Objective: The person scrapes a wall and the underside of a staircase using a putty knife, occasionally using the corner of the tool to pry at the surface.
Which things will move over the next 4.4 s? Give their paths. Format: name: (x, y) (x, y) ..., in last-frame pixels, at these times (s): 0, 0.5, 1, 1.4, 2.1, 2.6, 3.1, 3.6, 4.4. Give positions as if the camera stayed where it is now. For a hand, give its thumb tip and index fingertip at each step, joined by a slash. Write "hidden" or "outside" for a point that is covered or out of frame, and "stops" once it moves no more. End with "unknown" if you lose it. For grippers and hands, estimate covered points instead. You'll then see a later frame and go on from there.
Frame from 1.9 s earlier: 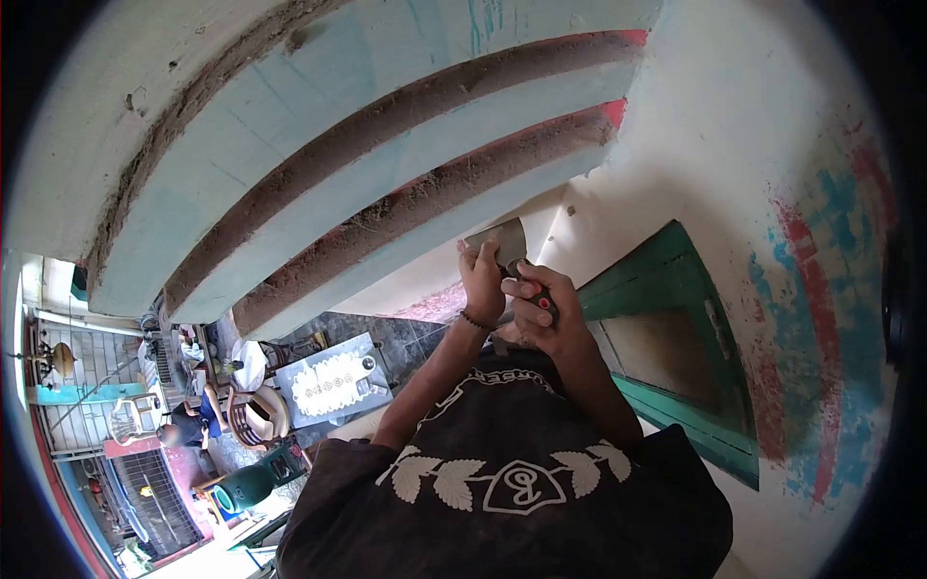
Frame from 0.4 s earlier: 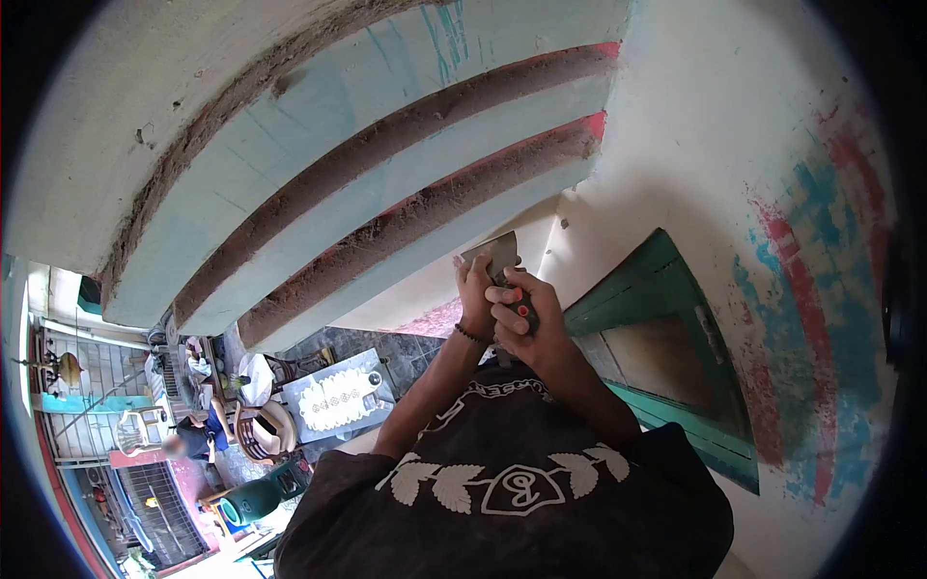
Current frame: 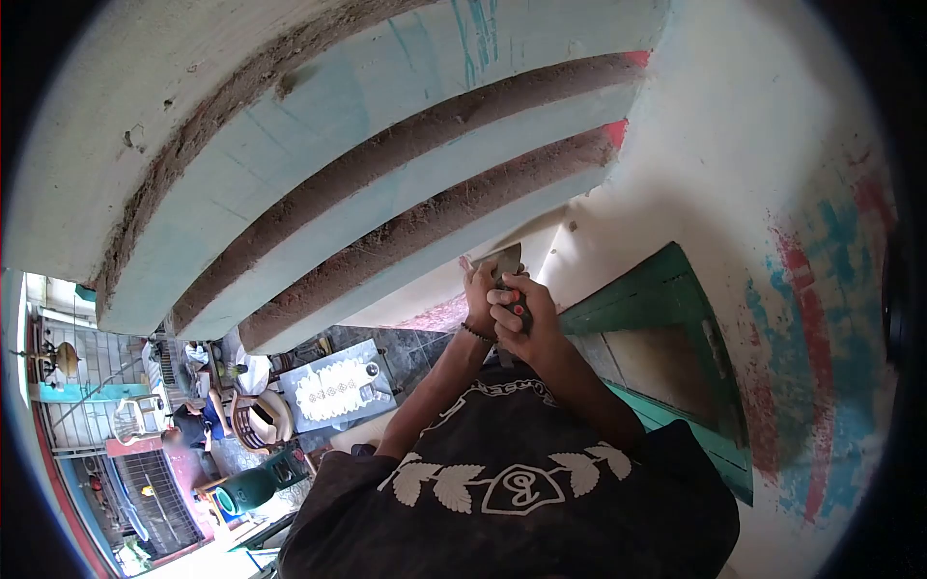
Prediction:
right hand: (507, 271)/(513, 291) (520, 278)/(533, 297) (511, 285)/(521, 298) (513, 301)/(522, 309) (507, 283)/(515, 295) (506, 281)/(515, 290) (515, 279)/(523, 290) (508, 277)/(514, 286) (503, 280)/(512, 293)

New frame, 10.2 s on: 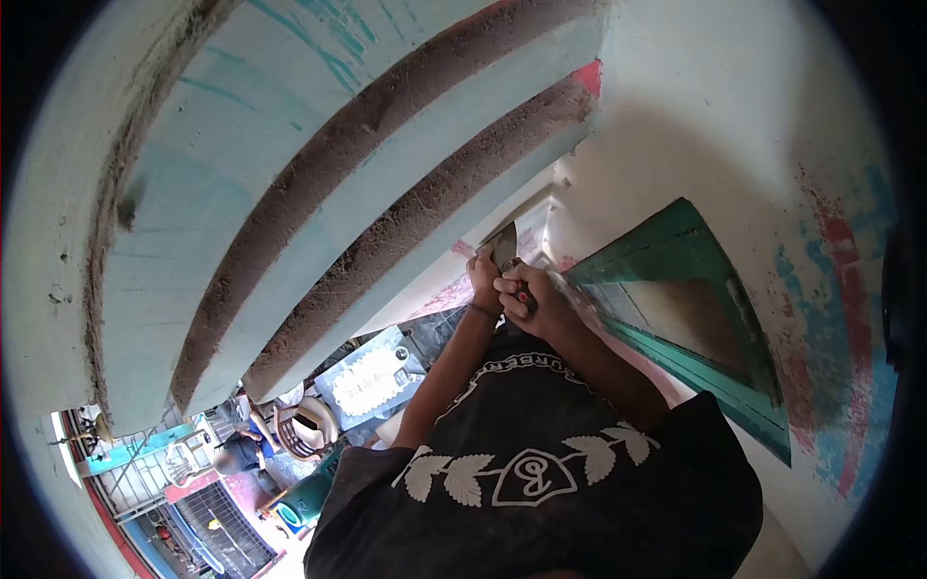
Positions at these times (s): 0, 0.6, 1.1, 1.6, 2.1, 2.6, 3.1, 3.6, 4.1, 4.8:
left hand: (492, 245)/(496, 250) (490, 245)/(501, 251) (491, 245)/(502, 250) (487, 243)/(498, 246) (492, 240)/(503, 248) (489, 251)/(505, 258) (487, 245)/(501, 248) (492, 252)/(515, 248) stops

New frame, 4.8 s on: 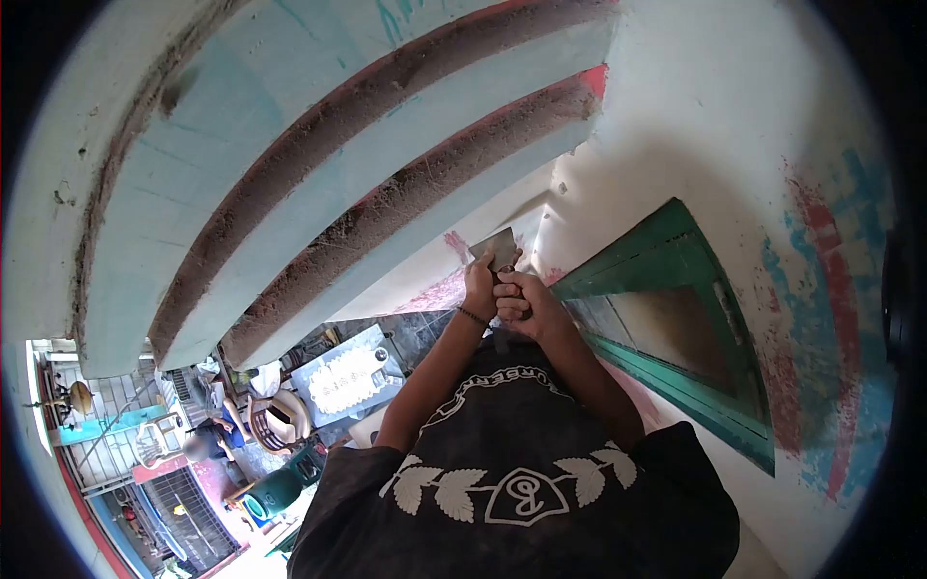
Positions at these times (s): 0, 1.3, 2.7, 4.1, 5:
left hand: (493, 252)/(510, 252) (488, 251)/(505, 252) (483, 247)/(501, 249) (483, 244)/(492, 250) (476, 248)/(491, 250)

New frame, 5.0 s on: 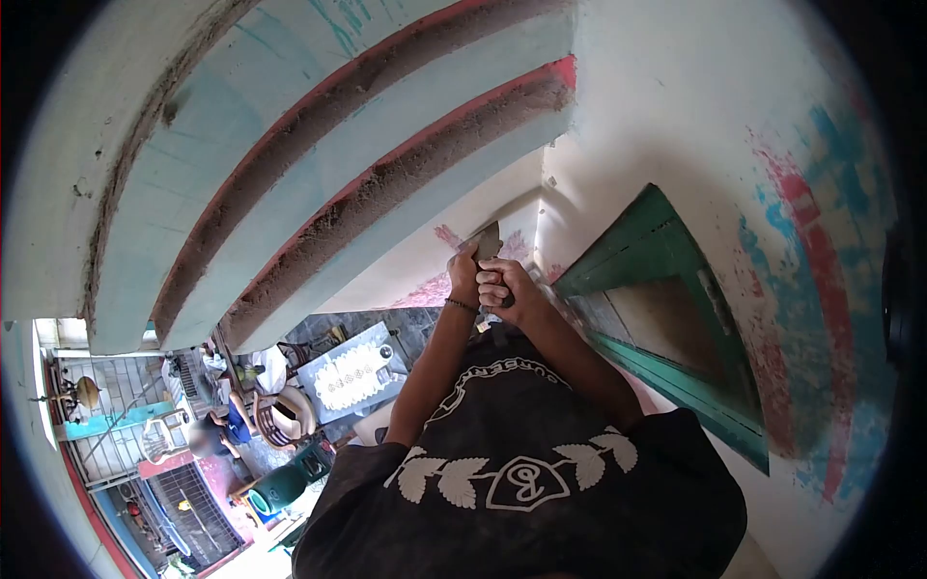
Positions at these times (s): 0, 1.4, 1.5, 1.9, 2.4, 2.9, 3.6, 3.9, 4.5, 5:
left hand: (469, 242)/(485, 244) (475, 246)/(486, 255) (474, 255)/(486, 261) (475, 242)/(490, 250) (483, 262)/(490, 271) (479, 247)/(488, 258) (481, 259)/(487, 269) (480, 252)/(488, 262) (483, 240)/(493, 252) (481, 240)/(490, 249)

